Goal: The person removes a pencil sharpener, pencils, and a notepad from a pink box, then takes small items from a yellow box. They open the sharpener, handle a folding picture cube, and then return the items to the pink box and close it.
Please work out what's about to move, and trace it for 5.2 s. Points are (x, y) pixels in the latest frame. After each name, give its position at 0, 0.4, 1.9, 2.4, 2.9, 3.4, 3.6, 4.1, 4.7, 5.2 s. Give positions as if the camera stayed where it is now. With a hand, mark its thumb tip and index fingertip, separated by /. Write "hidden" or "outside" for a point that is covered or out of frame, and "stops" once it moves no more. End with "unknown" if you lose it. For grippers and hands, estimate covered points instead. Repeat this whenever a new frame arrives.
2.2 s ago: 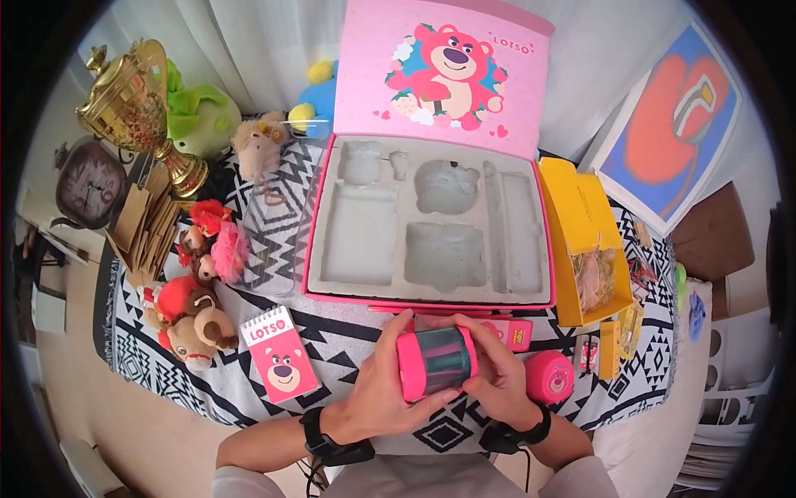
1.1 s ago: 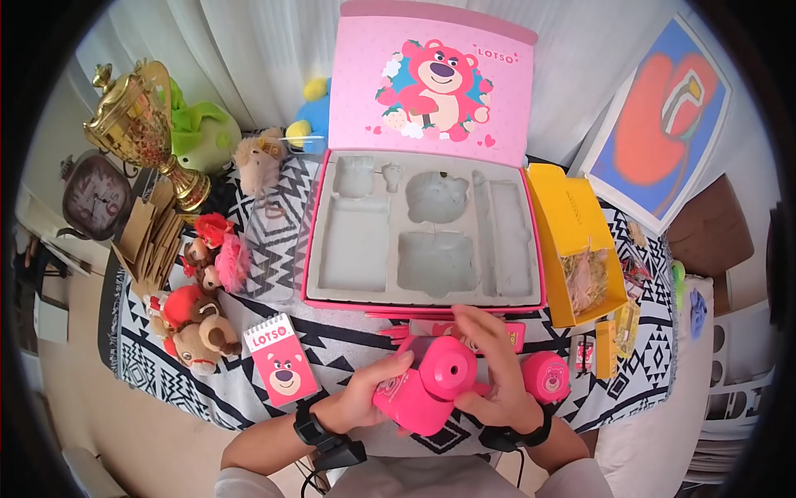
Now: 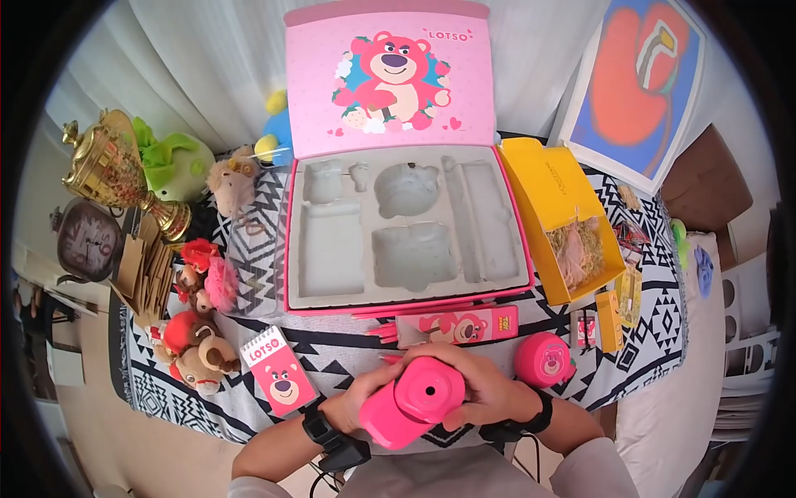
pink pencil sharpener: (413, 402) (414, 411) (421, 369) (422, 373) (426, 375) (420, 381) (417, 377) (427, 408) (410, 357) (417, 368)
left hand: (389, 353)/(433, 377) (386, 363)/(433, 373) (443, 402)/(393, 328) (440, 402)/(396, 326) (447, 407)/(404, 336) (401, 372)/(423, 340) (390, 352)/(425, 339) (407, 353)/(442, 367) (384, 355)/(407, 323) (412, 368)/(399, 340)
right hand: (442, 436)/(410, 353) (445, 447)/(410, 357) (435, 377)/(443, 332) (430, 400)/(438, 329) (434, 380)/(445, 336) (444, 360)/(438, 351) (442, 367)/(443, 336) (473, 408)/(426, 359) (411, 404)/(444, 317) (417, 390)/(432, 331)

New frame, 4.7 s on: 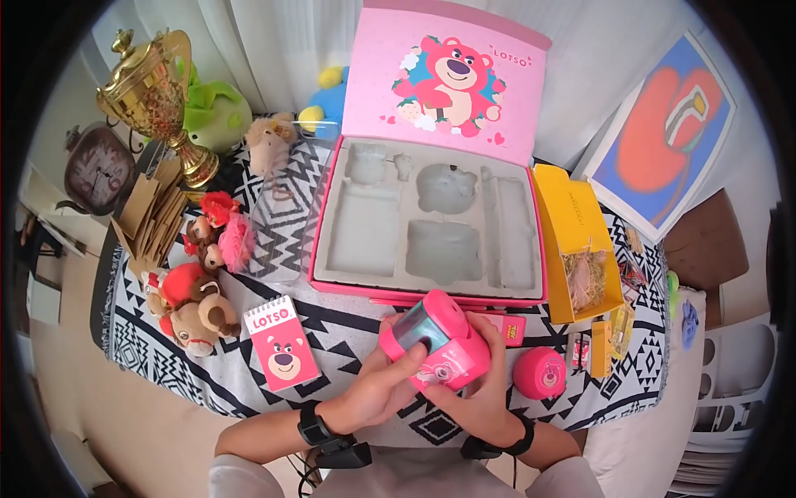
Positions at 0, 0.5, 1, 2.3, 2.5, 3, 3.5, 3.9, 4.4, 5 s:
pink pencil sharpener: (435, 345) (434, 359) (438, 362) (449, 357) (457, 368) (470, 359) (457, 355) (436, 356) stops
left hand: (414, 339)/(433, 313) (432, 358)/(421, 329) (435, 364)/(429, 325) (431, 399)/(436, 319) (427, 394)/(436, 320) (421, 365)/(432, 338) (423, 352)/(429, 319) (414, 328)/(425, 306) (405, 318)/(433, 311) (408, 322)/(431, 308)
right hand: (429, 392)/(473, 312) (432, 381)/(451, 326) (434, 389)/(453, 332) (447, 399)/(469, 326) (481, 385)/(463, 325) (495, 334)/(428, 359) (478, 342)/(415, 371) (447, 355)/(403, 416) (448, 357)/(407, 432) (447, 360)/(404, 435)

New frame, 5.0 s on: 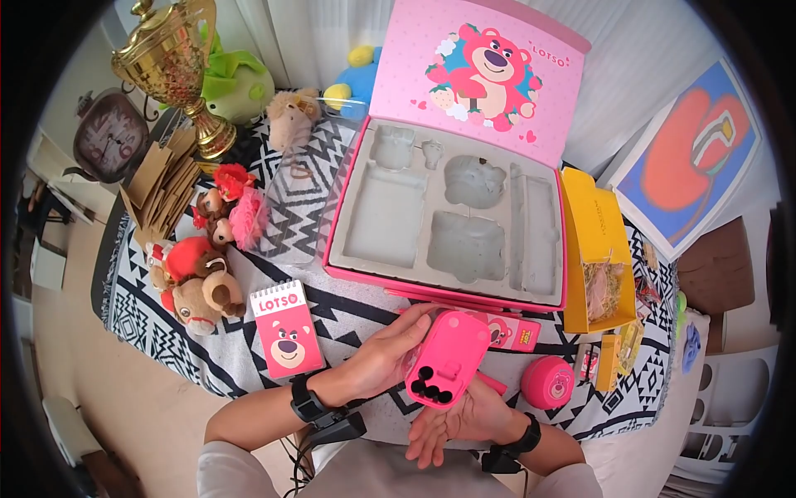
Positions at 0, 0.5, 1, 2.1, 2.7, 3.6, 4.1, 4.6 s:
left hand: (425, 318)/(449, 305) (425, 315)/(451, 307) (427, 317)/(452, 307) (437, 349)/(442, 301) (434, 342)/(442, 303) (428, 329)/(445, 303) (454, 382)/(444, 297) (447, 401)/(453, 319)
right hand: (459, 360)/(408, 435) (457, 362)/(407, 436) (458, 360)/(406, 436) (466, 379)/(426, 370) (459, 381)/(430, 379) (452, 381)/(429, 388) (451, 403)/(472, 328) (448, 405)/(474, 333)

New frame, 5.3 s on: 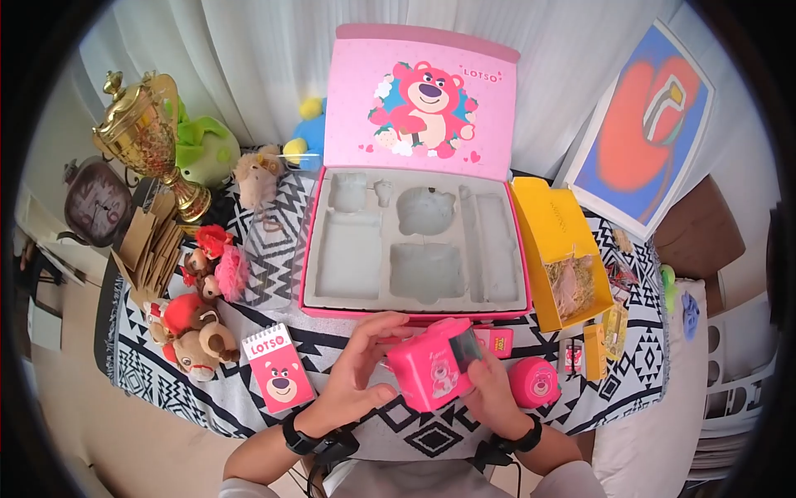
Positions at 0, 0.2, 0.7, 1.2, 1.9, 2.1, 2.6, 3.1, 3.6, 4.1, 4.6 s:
pink pencil sharpener: (434, 364) (450, 331) (424, 269) (426, 271) (420, 269) (428, 270) (423, 280) stops
round pink and grey desk vacuum base: (531, 392) (531, 392) (531, 392) (531, 392) (531, 392) (531, 392) (531, 392) (531, 392) (529, 384) (435, 347) (401, 264)
round pink desk vacuum lid with bear picture: (535, 381) (535, 381) (535, 381) (535, 381) (535, 381) (535, 381) (535, 379) (535, 377) (535, 374) (452, 335) (432, 230)
left hand: (400, 399)/(399, 316) (408, 375)/(397, 314) (399, 368)/(393, 329) (403, 371)/(399, 335) (406, 373)/(404, 340) (404, 374)/(404, 340) (404, 372)/(406, 341) (402, 364)/(404, 355) (417, 378)/(419, 369) (409, 279)/(469, 285) (379, 188)/(435, 204)
right hand: (460, 365)/(452, 333) (478, 336)/(471, 313) (437, 277)/(471, 260) (442, 291)/(430, 238) (444, 296)/(448, 237) (448, 298)/(447, 242) (441, 306)/(452, 243) (502, 354)/(520, 302) (511, 398)/(554, 348) (434, 401)/(455, 297) (414, 261)/(431, 182)

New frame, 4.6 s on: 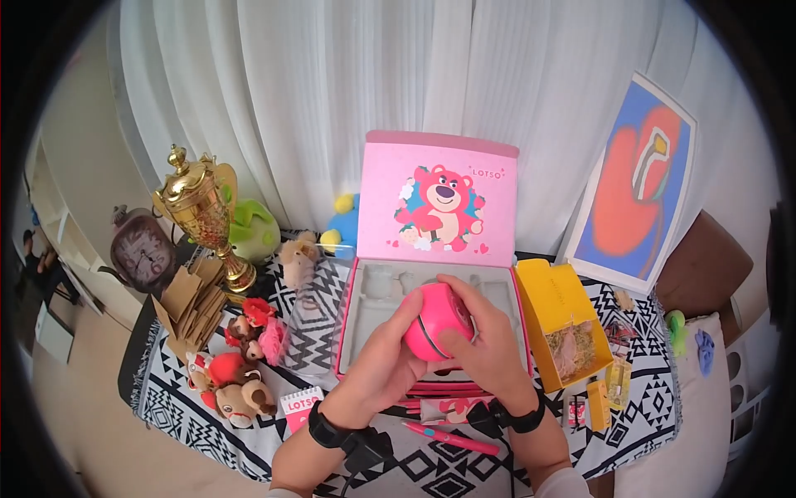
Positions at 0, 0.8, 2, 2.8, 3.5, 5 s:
round pink and grey desk vacuum base: (423, 340) (429, 341) (442, 318) (423, 313) (416, 309) (409, 322)
round pink desk vacuum lid with bear picture: (445, 315) (460, 325) (479, 312) (464, 305) (460, 305) (454, 316)
left hand: (408, 288)/(447, 296) (401, 297)/(452, 310) (448, 344)/(441, 281) (440, 313)/(427, 288) (438, 314)/(424, 280) (433, 318)/(424, 285)
right hand: (432, 338)/(444, 281) (449, 332)/(457, 290) (487, 290)/(473, 273) (455, 310)/(455, 277) (438, 340)/(458, 270) (439, 358)/(466, 272)

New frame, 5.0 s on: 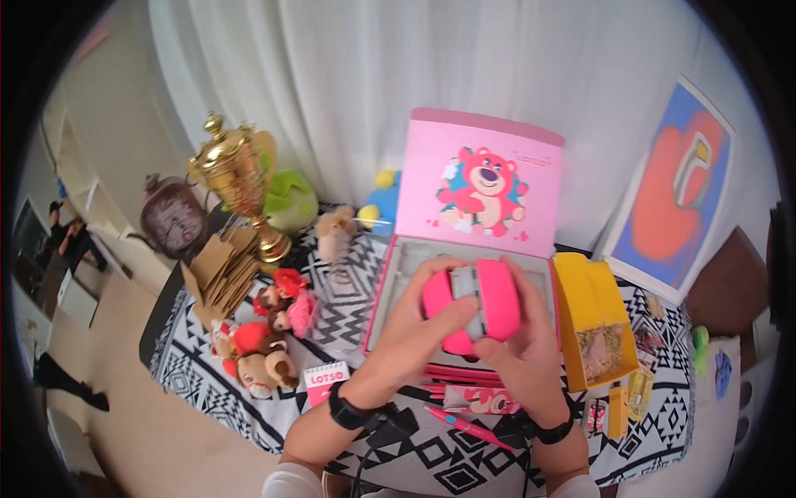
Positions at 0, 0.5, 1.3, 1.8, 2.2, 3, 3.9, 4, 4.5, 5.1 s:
round pink and grey desk vacuum base: (449, 303) (449, 315) (459, 304) (446, 314) (446, 323) (441, 309) (450, 308) stops
round pink desk vacuum lid with bear picture: (499, 299) (495, 305) (548, 280) (494, 308) (492, 319) (488, 303) (497, 300) stops
left hand: (472, 300)/(465, 266) (460, 290)/(466, 269) (418, 270)/(475, 266) (445, 290)/(466, 264) (457, 291)/(467, 281) (462, 295)/(454, 268) (478, 313)/(455, 272) stops
right hand: (475, 343)/(509, 256) (481, 356)/(501, 265) (588, 281)/(545, 247) (489, 357)/(518, 262) (476, 375)/(496, 272) (484, 351)/(501, 266) (490, 344)/(502, 266) (490, 344)/(503, 267) (482, 345)/(499, 271) (482, 344)/(504, 271)

